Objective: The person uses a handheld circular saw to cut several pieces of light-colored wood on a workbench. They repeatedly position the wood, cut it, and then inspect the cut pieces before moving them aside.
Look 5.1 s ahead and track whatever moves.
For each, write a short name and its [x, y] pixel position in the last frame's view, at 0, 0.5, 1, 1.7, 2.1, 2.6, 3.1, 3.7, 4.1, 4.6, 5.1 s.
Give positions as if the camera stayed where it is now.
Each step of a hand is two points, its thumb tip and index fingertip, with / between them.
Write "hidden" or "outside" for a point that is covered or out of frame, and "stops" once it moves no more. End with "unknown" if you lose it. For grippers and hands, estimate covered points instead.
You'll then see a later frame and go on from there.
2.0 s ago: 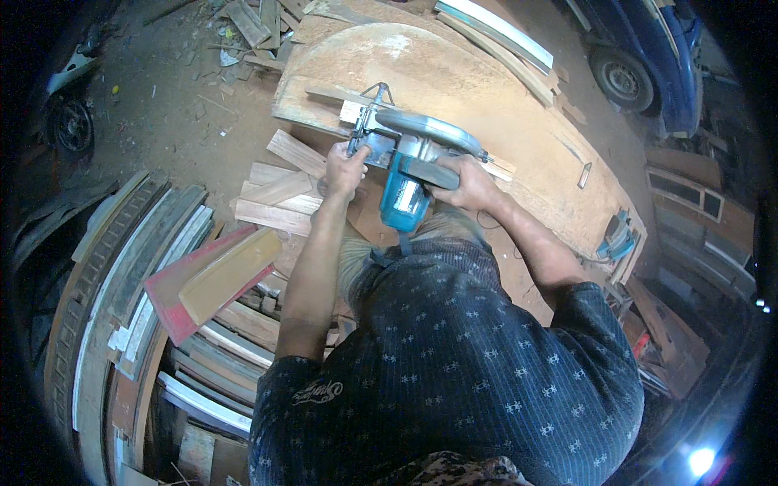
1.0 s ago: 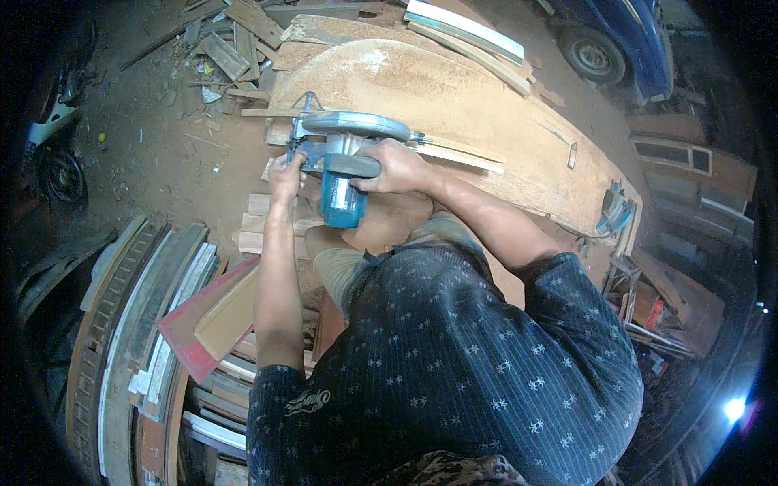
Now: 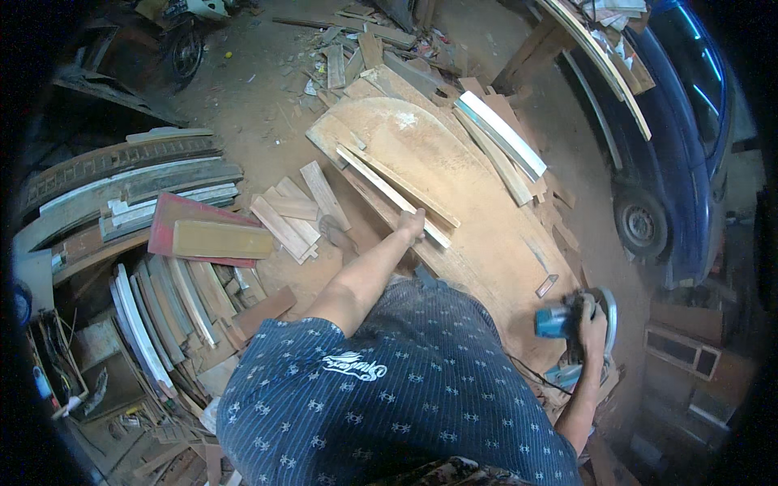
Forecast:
teal circular saw: [580, 322] [558, 316] [577, 311] stops
wide light wooden plank: [391, 197] [419, 237] [424, 257] [353, 258] [418, 254] [553, 298] [563, 298] [525, 281] [599, 297] [579, 287] [594, 292]
left hand: [421, 205]/[412, 219] [379, 231]/[386, 239] [377, 253]/[366, 249] [319, 250]/[330, 245] [368, 243]/[355, 238] [443, 237]/[431, 214] [379, 161]/[378, 145] [411, 186]/[408, 178] [491, 235]/[427, 177] [444, 177]/[380, 144] [383, 136]/[414, 140]
right hand: [584, 299]/[586, 300] [511, 316]/[513, 319] [429, 208]/[432, 201] [348, 221]/[337, 231] [373, 221]/[368, 208] [429, 213]/[429, 201] [451, 228]/[446, 225] [449, 224]/[421, 235] [461, 225]/[433, 232] [456, 235]/[430, 228] [472, 256]/[458, 222]

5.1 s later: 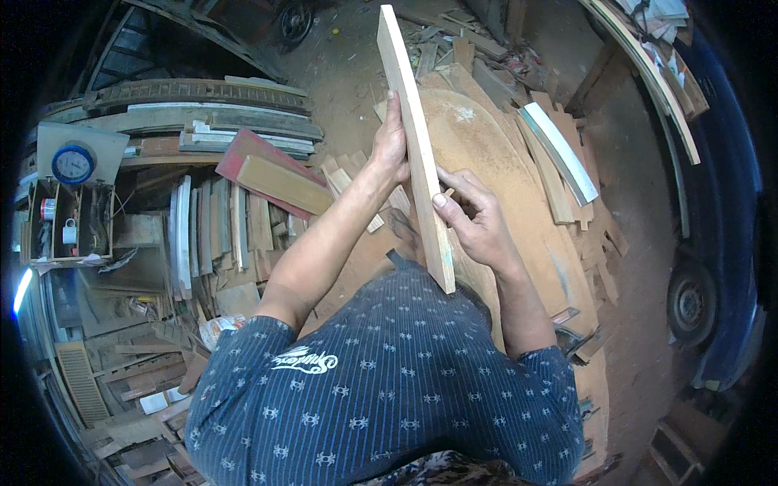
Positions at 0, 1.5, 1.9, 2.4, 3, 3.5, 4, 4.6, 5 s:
wide light wooden plank: [419, 152] [462, 223] [504, 243] [511, 259] [490, 281] [473, 283] [460, 261] [476, 185] [479, 187]
wooden-handled hammer: hidden [569, 444] [569, 444] [569, 444] [569, 444] [571, 446] [588, 464] [599, 283] [470, 192]
left hand: [389, 92]/[427, 106] [392, 207]/[420, 182] [436, 244]/[454, 232] [453, 266]/[467, 249] [457, 309]/[455, 293] [444, 313]/[441, 298] [432, 292]/[428, 276] [445, 223]/[447, 205] [442, 230]/[446, 210]
right hand: [435, 203]/[434, 172] [482, 243]/[484, 230] [611, 367]/[620, 369] [542, 442]/[537, 453] [548, 445]/[544, 454] [564, 439]/[559, 447] [596, 454]/[590, 459] [609, 295]/[607, 304] [503, 260]/[515, 264]

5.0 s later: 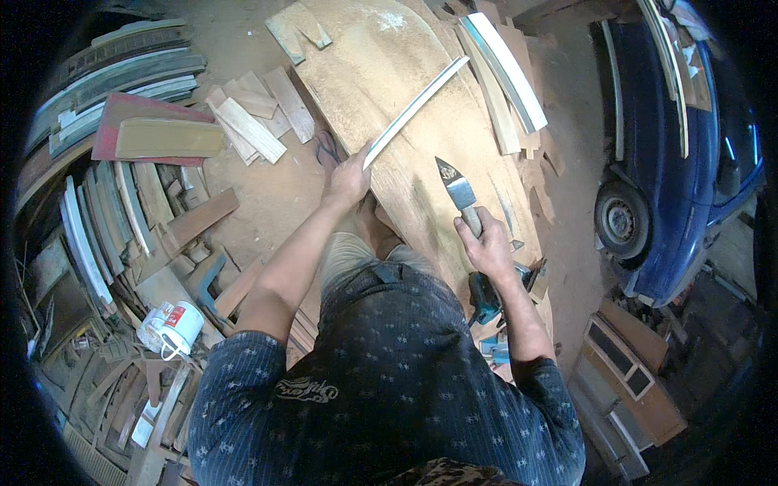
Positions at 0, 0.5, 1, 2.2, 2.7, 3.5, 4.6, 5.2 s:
wide light wooden plank: [411, 112] [395, 135] [374, 174] [367, 182] stops
wooden-handled hammer: [466, 207] [414, 165] [392, 213] [380, 216] [399, 205] [407, 201] [413, 216] [399, 211]
left hand: [367, 168]/[369, 142] [363, 204]/[367, 165] [363, 262]/[358, 253] [354, 247]/[356, 226] [351, 236]/[357, 220] [354, 235]/[355, 214] [348, 238]/[355, 213] [347, 240]/[353, 221]
right hand: [458, 221]/[470, 222] [443, 205]/[455, 213] [415, 233]/[425, 225] [399, 233]/[406, 222] [405, 222]/[409, 212] [405, 217]/[410, 208] [400, 228]/[406, 213] [386, 228]/[394, 211]

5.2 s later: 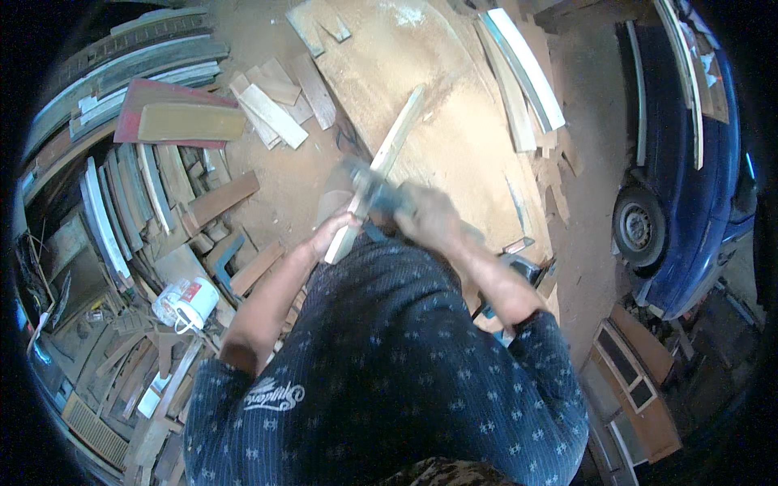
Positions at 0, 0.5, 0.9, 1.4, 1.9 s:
wooden-handled hammer: [395, 200] [396, 210] [403, 198] [399, 193] [443, 158]
right hand: [394, 215]/[403, 200] [404, 213]/[408, 199] [409, 205]/[415, 191] [406, 194]/[412, 183] [433, 162]/[435, 165]

